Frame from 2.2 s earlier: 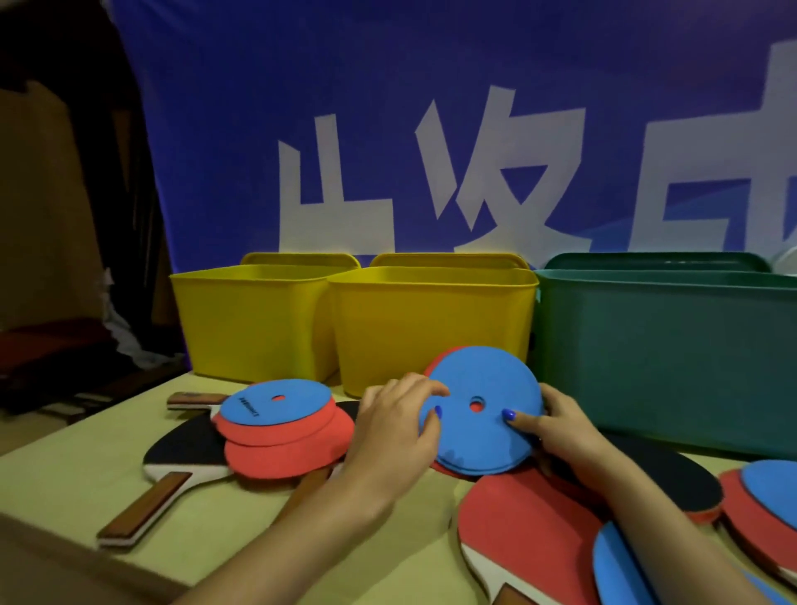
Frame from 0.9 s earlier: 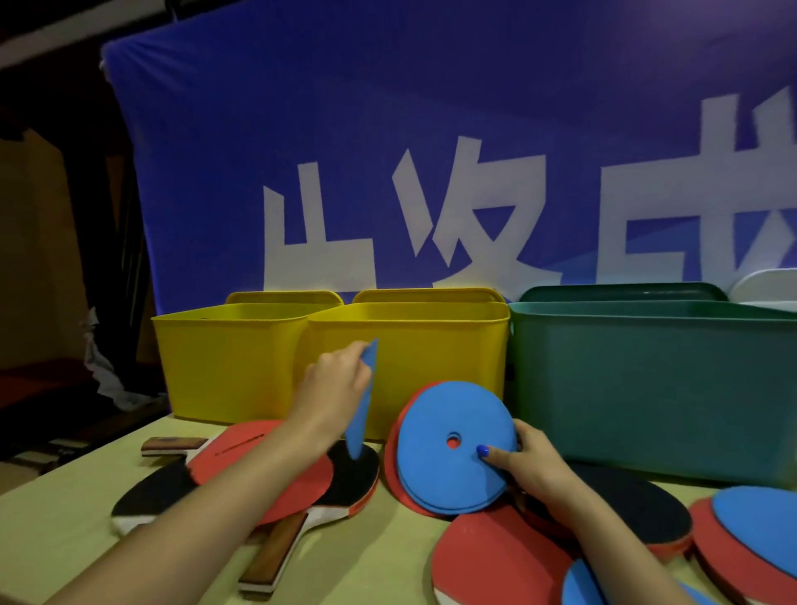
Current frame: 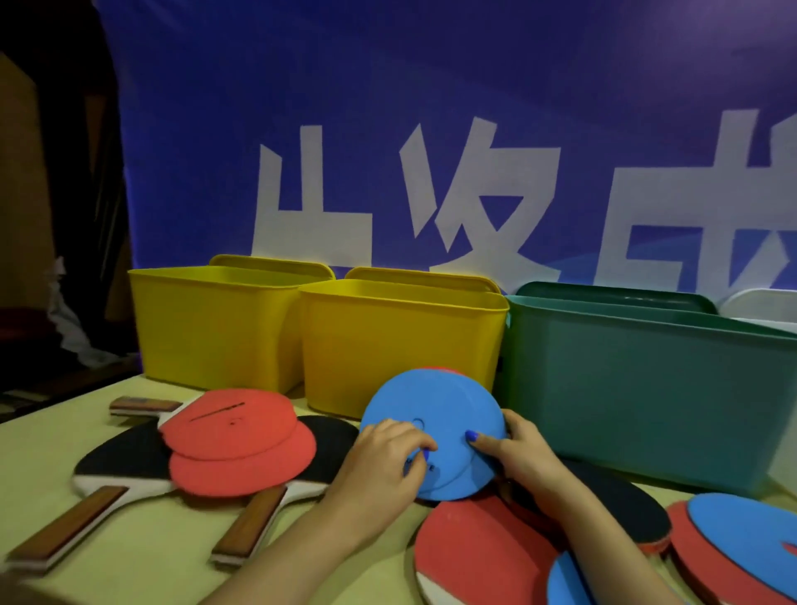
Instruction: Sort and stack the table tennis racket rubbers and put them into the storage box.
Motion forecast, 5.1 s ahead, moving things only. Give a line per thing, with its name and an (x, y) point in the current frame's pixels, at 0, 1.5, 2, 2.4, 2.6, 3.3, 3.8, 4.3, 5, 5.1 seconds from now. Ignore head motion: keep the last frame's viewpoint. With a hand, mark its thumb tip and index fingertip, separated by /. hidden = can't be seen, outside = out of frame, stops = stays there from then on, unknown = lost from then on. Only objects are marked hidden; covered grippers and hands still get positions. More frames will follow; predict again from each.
stack of red and blue rubber discs: (436, 432) (438, 453) (434, 436) (432, 434) (431, 436) (429, 439) (432, 450) (417, 427) (401, 422) (400, 421)
blue rubber disc: (417, 432) (415, 472) hidden hidden hidden hidden hidden hidden hidden hidden
red rubber disc: (232, 423) (408, 393) (427, 443) (425, 442) (423, 444) (422, 445) (423, 487) (411, 486) (392, 487) (389, 486)
red rubber disc: (243, 467) (243, 467) (243, 467) (243, 467) (243, 467) (340, 420) (428, 407) (405, 408) (398, 410) (398, 411)
left hand: (427, 452)/(437, 451) (353, 372)/(371, 366) (372, 428)/(355, 378) (298, 471)/(311, 435) (229, 468)/(238, 392) (289, 372)/(302, 360) (377, 383)/(382, 372) (407, 420)/(376, 378) (392, 406)/(362, 376) (393, 405)/(362, 377)
right hand: (465, 433)/(472, 422) (466, 427)/(468, 427) (460, 445)/(471, 423) (461, 440)/(471, 420) (460, 441)/(472, 423) (453, 441)/(464, 425) (458, 419)/(468, 426) (461, 435)/(460, 399) (473, 425)/(481, 396) (495, 435)/(493, 414)

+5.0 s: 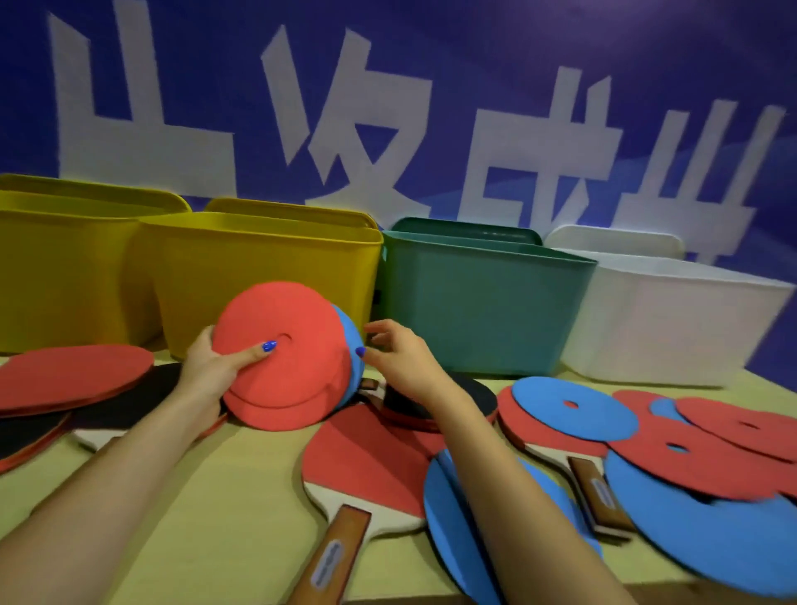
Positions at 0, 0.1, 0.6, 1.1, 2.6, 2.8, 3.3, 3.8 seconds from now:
blue rubber disc: (492, 518) (492, 518) (524, 541) (361, 333) (290, 355) (293, 357) (293, 358) (283, 363)
blue rubber disc: (572, 407) (572, 407) (572, 407) (572, 407) (572, 407) (553, 401) (568, 399) (332, 314)
left hand: (276, 341)/(240, 315) (277, 341)/(240, 317) (276, 343)/(237, 324) (260, 333)/(248, 330) (257, 354)/(242, 340) (261, 353)/(244, 334) (263, 352)/(248, 337) (265, 353)/(251, 340)
right hand: (356, 350)/(364, 324) (376, 355)/(374, 338) (513, 507)/(494, 466) (392, 322)/(406, 329) (451, 360)/(447, 338) (536, 400)/(540, 384) (537, 392)/(536, 396) (423, 289)/(412, 281)

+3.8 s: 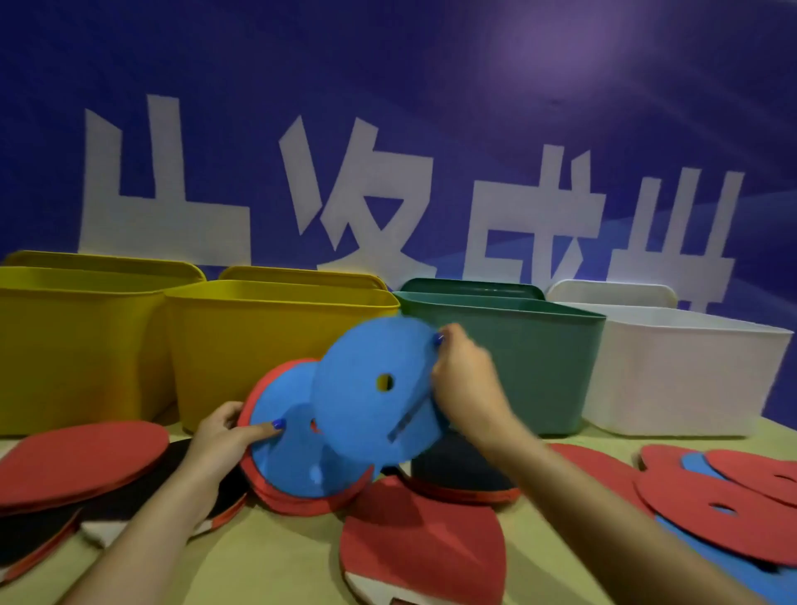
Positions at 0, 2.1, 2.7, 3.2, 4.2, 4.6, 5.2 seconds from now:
blue rubber disc: (384, 388) (322, 450) (290, 446) (260, 460) hidden hidden hidden
red rubber disc: (722, 511) (660, 432) (363, 398) (340, 432) hidden hidden (308, 448)
blue rubber disc: (741, 568) (741, 568) (741, 568) (741, 568) (741, 568) outside outside
left hand: (284, 423)/(268, 410) (286, 423)/(263, 404) (275, 382)/(267, 409) (262, 369)/(270, 393) unknown
right hand: (448, 352)/(434, 344) (672, 372)/(670, 383) (403, 348)/(385, 349) (385, 381)/(369, 388) (580, 507)/(547, 462) outside/(695, 559) (736, 432)/(710, 416)

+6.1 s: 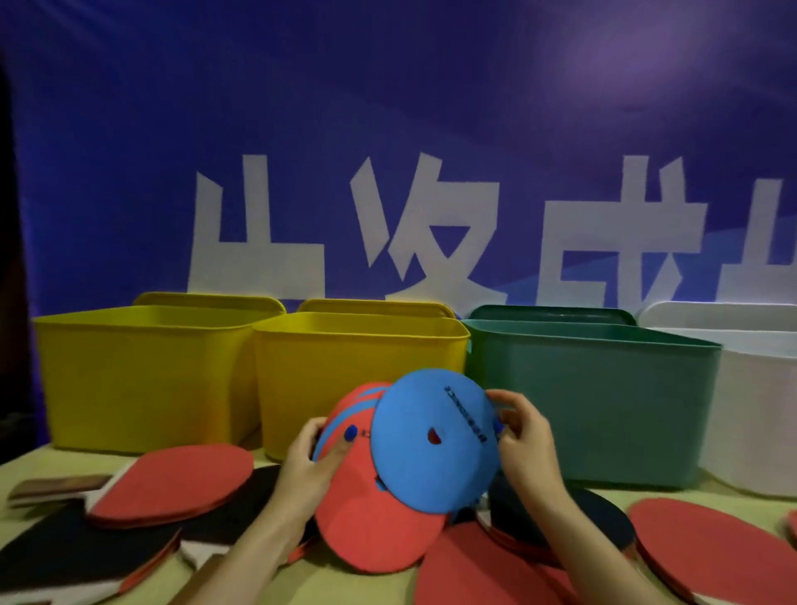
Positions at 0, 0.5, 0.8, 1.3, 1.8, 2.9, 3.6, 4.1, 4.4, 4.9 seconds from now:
stack of red and blue rubber discs: (374, 476) (389, 470) (382, 467) (367, 460) (378, 468) (372, 477) (384, 468) (384, 462) (398, 476) (399, 477)
blue rubber disc: (435, 439) (396, 468) (388, 469) (371, 461) (385, 472) (336, 523) hidden hidden hidden hidden
red rubber disc: hidden hidden hidden outside outside (390, 472) (400, 484) (403, 473) (437, 513) (444, 517)
left hand: (354, 432)/(347, 426) (377, 449)/(350, 423) (364, 446)/(347, 427) (318, 453)/(303, 430) (365, 446)/(343, 416) (369, 437)/(346, 426) (385, 458)/(353, 406) (361, 476)/(334, 420) (395, 460)/(378, 403) (395, 460)/(383, 414)
right hand: (495, 432)/(478, 398) (475, 436)/(451, 410) (581, 458)/(553, 434) outside outside (464, 443)/(456, 440) (596, 463)/(592, 410) outside outside outside

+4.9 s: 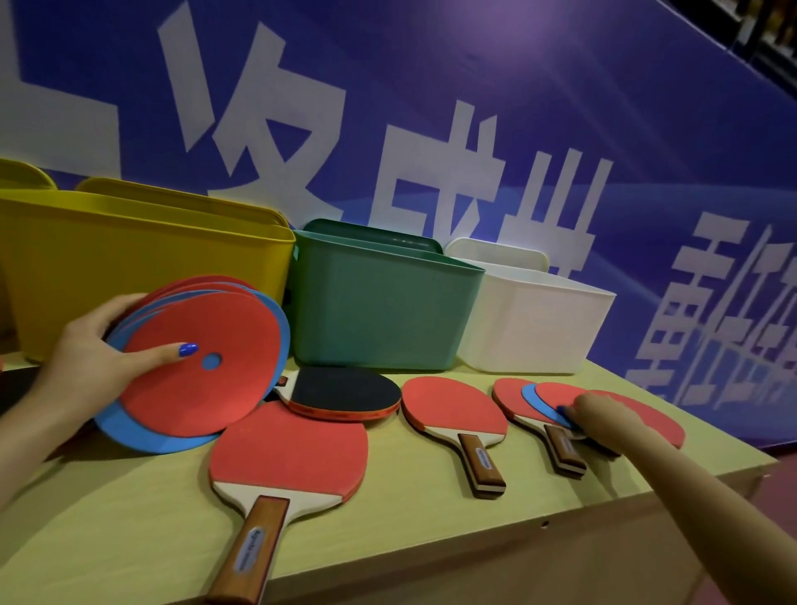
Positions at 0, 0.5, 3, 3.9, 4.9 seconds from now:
stack of red and blue rubber discs: (197, 363) (194, 364) (192, 367) (191, 362) (148, 352)
red rubber disc: (205, 362) (203, 363) (138, 397) hidden hidden
red rubber disc: (568, 398) (566, 384) (222, 355) (175, 373) hidden
blue rubber disc: (539, 403) (539, 403) (557, 374) (249, 333) (171, 323)
left hand: (196, 350)/(178, 301) (191, 351)/(170, 296) (191, 358)/(160, 306) (166, 312)/(155, 297) (138, 337)/(100, 297)
right hand: (564, 403)/(577, 413) (572, 392)/(575, 396) (570, 364)/(572, 365) (321, 327)/(302, 309) (230, 421)/(265, 364)

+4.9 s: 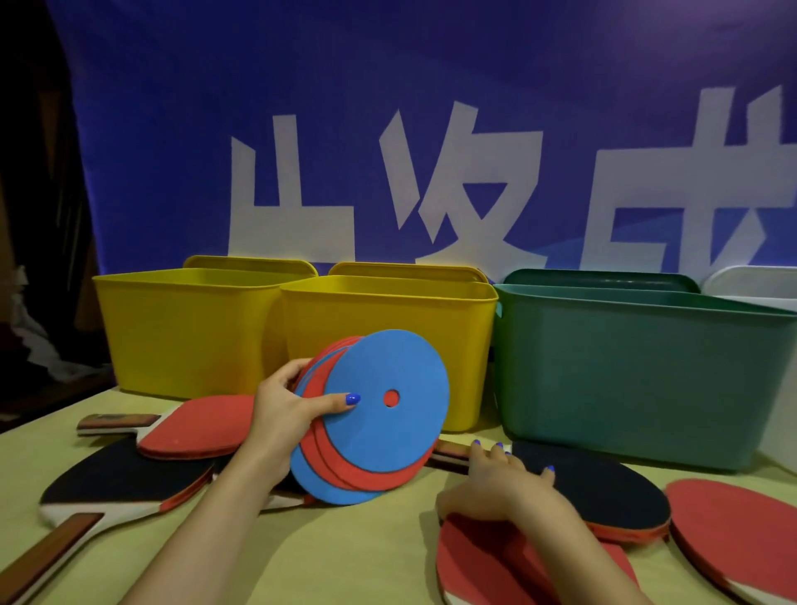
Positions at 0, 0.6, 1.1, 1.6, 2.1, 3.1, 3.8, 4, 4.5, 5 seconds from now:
stack of red and blue rubber discs: (370, 418) (391, 437) (400, 436) (407, 436) (408, 438) (399, 440) stops
blue rubber disc: (387, 400) (409, 430) (404, 444) (403, 446) (407, 444) (394, 449) (406, 446) (403, 443) (400, 448) (400, 450)
left hand: (362, 403)/(337, 366) (366, 433)/(366, 370) (331, 365)/(355, 377) (333, 351)/(353, 367) (342, 375)/(372, 379) (345, 370)/(374, 390) (350, 373)/(357, 352) (352, 369)/(371, 375) (347, 362)/(376, 370) (337, 357)/(365, 383)
right hand: (440, 500)/(472, 435) (418, 448)/(430, 393) (420, 441)/(434, 398) (420, 437)/(442, 374) (422, 433)/(452, 386) (397, 457)/(435, 378) (413, 424)/(435, 371) (418, 421)/(437, 375) (412, 431)/(429, 383) (405, 431)/(421, 403)

